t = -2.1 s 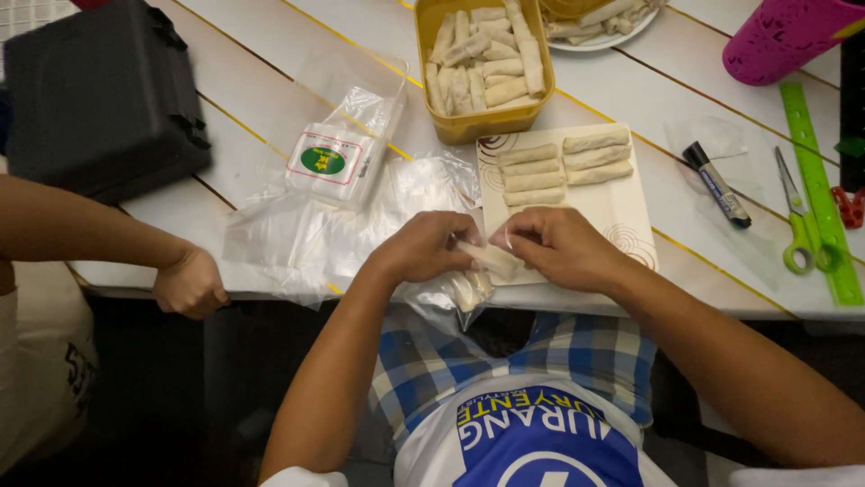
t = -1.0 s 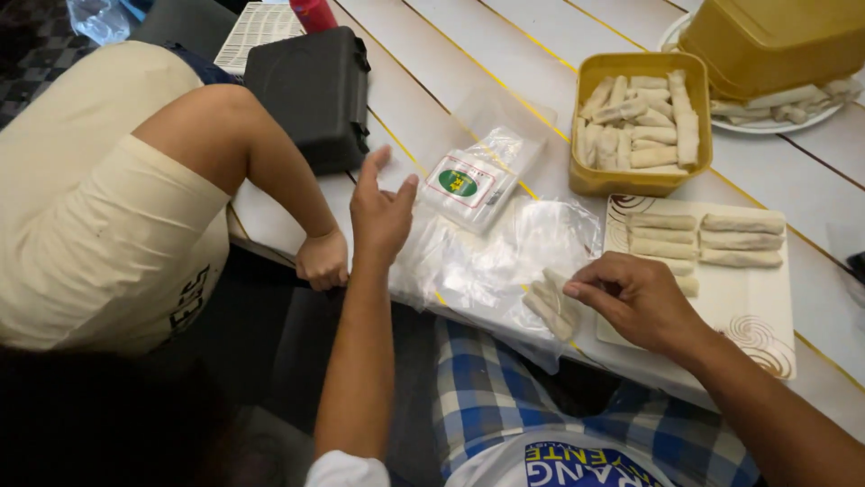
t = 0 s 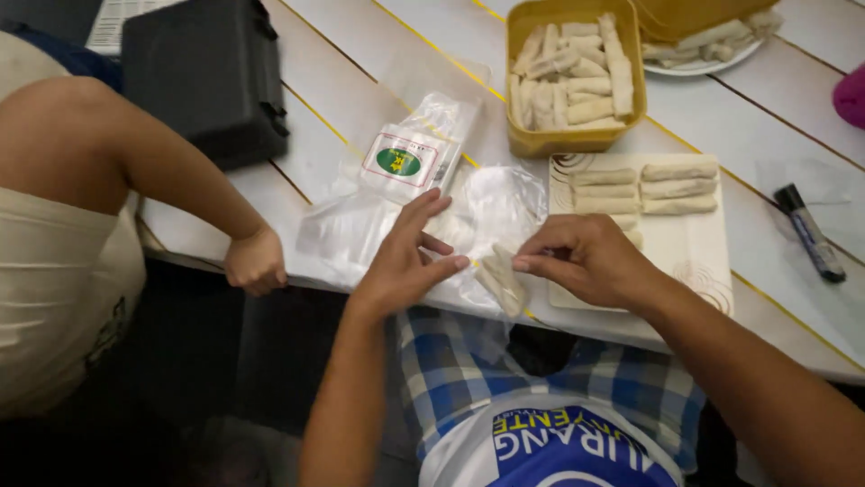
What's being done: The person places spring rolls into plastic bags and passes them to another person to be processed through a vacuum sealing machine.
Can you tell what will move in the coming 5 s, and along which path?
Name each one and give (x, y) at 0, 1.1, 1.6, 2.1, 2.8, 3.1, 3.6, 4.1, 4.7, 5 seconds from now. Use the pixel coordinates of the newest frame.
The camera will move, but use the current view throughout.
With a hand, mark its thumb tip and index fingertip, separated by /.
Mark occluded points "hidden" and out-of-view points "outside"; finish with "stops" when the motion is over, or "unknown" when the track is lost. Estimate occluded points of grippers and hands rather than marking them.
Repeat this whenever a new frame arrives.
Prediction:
clear plastic bag with spring rolls: (499, 280) (518, 302) (492, 285) (494, 298) (500, 296) (498, 301) (498, 291) (464, 286) (450, 281) (445, 285)
left hand: (465, 263)/(447, 200) (515, 292)/(514, 279) (490, 248)/(503, 241) (489, 251)/(502, 244) (509, 245)/(520, 232) (504, 244)/(515, 236) (489, 289)/(492, 258) (462, 282)/(443, 254) (421, 283)/(417, 244) (405, 275)/(402, 246)
right hand: (514, 267)/(514, 261) (518, 279)/(515, 273) (521, 271)/(529, 269) (517, 281)/(526, 281) (521, 293)/(541, 288) (517, 286)/(531, 281) (531, 249)/(531, 261) (516, 284)/(515, 278) (497, 315)/(497, 291) (483, 317)/(494, 315)

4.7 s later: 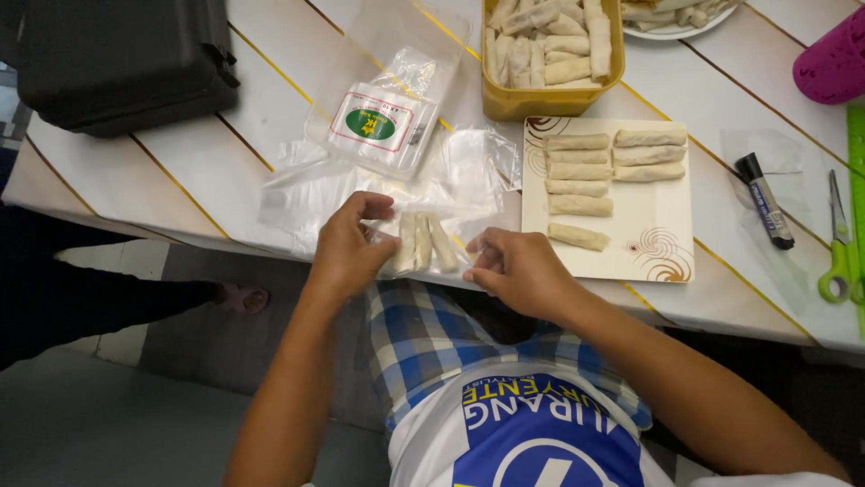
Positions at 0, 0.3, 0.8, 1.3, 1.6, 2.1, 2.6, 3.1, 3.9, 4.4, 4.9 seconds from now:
clear plastic bag with spring rolls: (424, 243) (419, 248) (405, 256) (403, 256) (399, 256) (416, 237) (423, 237) (446, 235) (460, 231) (469, 241) (441, 252)
left hand: (394, 246)/(390, 205) (377, 238)/(373, 208) (366, 235)/(362, 210) (360, 260)/(347, 221) (332, 232)/(322, 218) (344, 256)/(326, 241) (360, 282)/(335, 266) (433, 260)/(404, 179) (453, 207)/(461, 207) (460, 213)/(460, 223) (462, 193)/(459, 204)
right hand: (473, 278)/(474, 254) (459, 281)/(470, 279) (447, 285)/(439, 282) (454, 286)/(442, 271) (456, 281)/(442, 222) (463, 254)/(439, 201) (468, 216)/(440, 182) (473, 215)/(440, 194) (492, 204)/(489, 199) (486, 194)/(483, 195) (490, 264)/(482, 223)

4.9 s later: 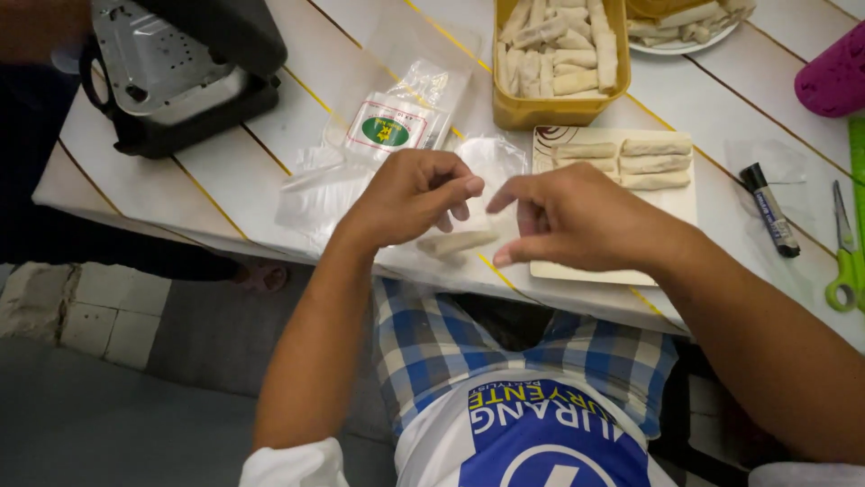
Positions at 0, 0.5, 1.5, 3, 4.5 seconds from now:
clear plastic bag with spring rolls: (457, 243) (468, 246) (446, 268) (457, 272) (459, 280)
left hand: (479, 187)/(475, 198) (502, 184)/(506, 168) (397, 274)/(395, 278) (442, 299)/(436, 294) (472, 317)/(466, 322)
right hand: (504, 255)/(497, 217) (484, 260)/(487, 260) (484, 318)/(487, 312) (489, 336)/(482, 340) (518, 321)/(480, 286)

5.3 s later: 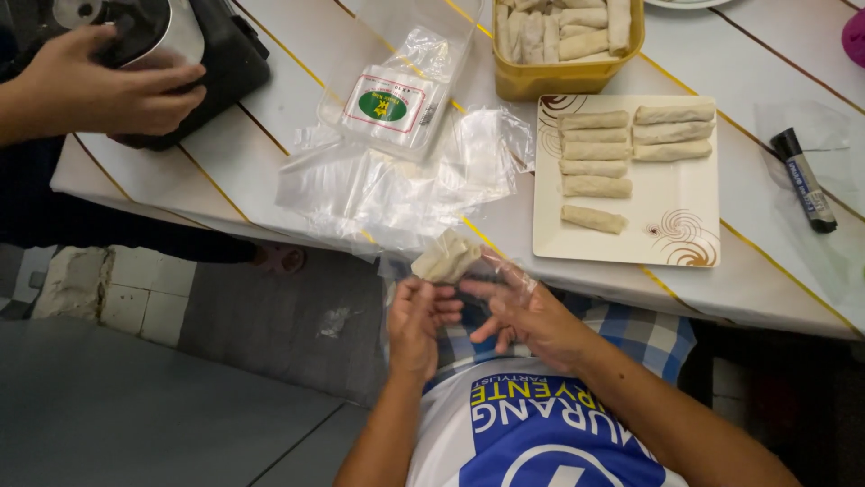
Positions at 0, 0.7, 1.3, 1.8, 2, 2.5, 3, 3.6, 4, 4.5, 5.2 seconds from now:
clear plastic bag with spring rolls: (450, 262) (458, 285) (452, 281) (462, 291) (459, 295) (449, 285) (449, 306) (449, 297) (450, 297) (451, 293) (410, 219)
left hand: (427, 285)/(429, 283) (412, 292)/(428, 272) (425, 293)/(424, 287) (398, 291)/(442, 259) (357, 298)/(435, 260) (334, 315)/(441, 253) (349, 315)/(448, 259) (334, 294)/(439, 236) (364, 302)/(442, 250) (344, 300)/(435, 242) (406, 220)/(390, 188)
right hand: (492, 303)/(485, 250) (460, 272)/(443, 233) (455, 295)/(459, 226) (462, 284)/(467, 236) (457, 303)/(457, 247) (451, 289)/(445, 222) (441, 307)/(419, 259) (450, 275)/(434, 236) (463, 266)/(474, 271) (484, 250)/(493, 277) (474, 224)/(469, 231)

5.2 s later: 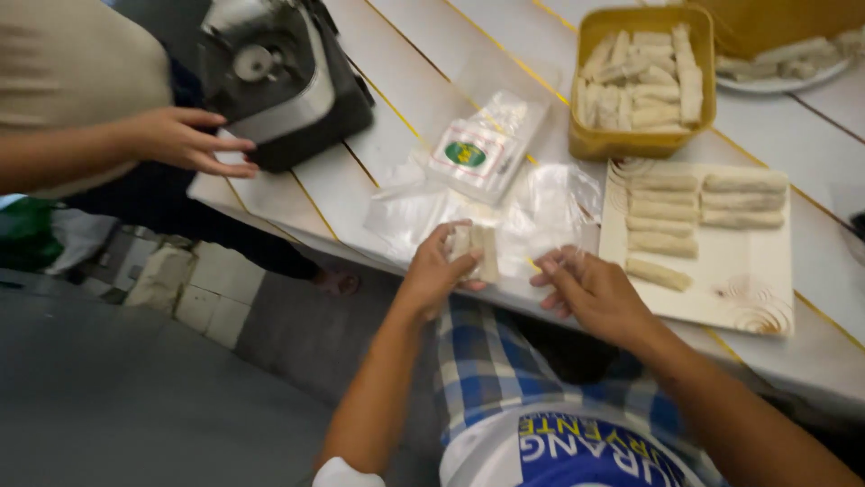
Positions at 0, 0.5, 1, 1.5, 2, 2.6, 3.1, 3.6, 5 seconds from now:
clear plastic bag with spring rolls: (480, 254) (473, 246) (462, 251) stops
left hand: (480, 253)/(467, 224) (470, 241)/(458, 212) (450, 258)/(429, 228) (583, 310)/(569, 279) (590, 298)/(590, 297) (593, 294)/(592, 294) (588, 295)/(588, 293) (583, 294)/(583, 289) (578, 297)/(581, 295)
right hand: (545, 263)/(539, 269) (553, 277)/(541, 266) (554, 287)/(544, 260) (582, 307)/(565, 259) (598, 322)/(588, 268) (613, 325)/(607, 273) (779, 215)/(796, 191) (834, 194)/(841, 160) (773, 199)/(768, 188)

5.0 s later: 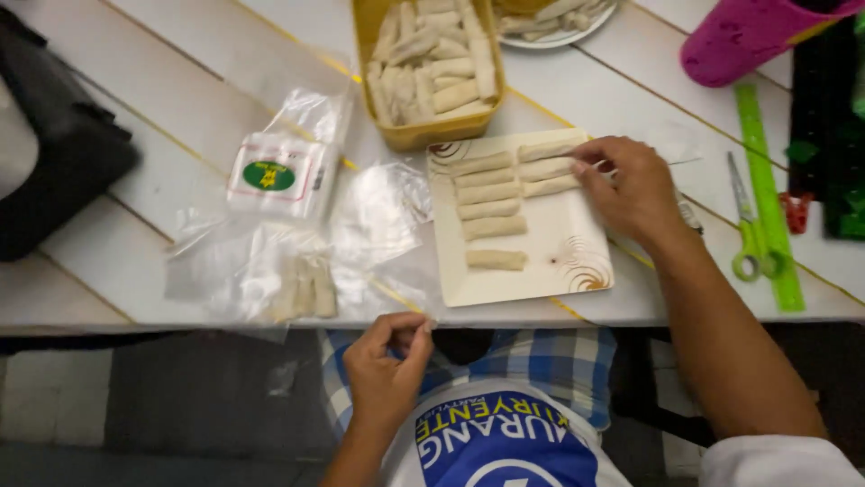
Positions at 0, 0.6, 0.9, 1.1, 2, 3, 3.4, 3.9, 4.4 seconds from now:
left hand: (422, 327)/(425, 322) (423, 330)/(422, 328) (425, 332)/(426, 332) (422, 336)/(419, 331) (417, 351)/(412, 341) (411, 356)/(405, 344) (413, 353)/(405, 339) (417, 335)/(409, 326) (408, 335)/(399, 324)
right hand: (578, 167)/(573, 156) (566, 180)/(580, 175) (569, 183)/(585, 176) (584, 180)/(601, 158) (642, 230)/(668, 202) (635, 231)/(662, 211) (640, 230)/(667, 208) (646, 225)/(669, 198) (640, 222)/(660, 198)

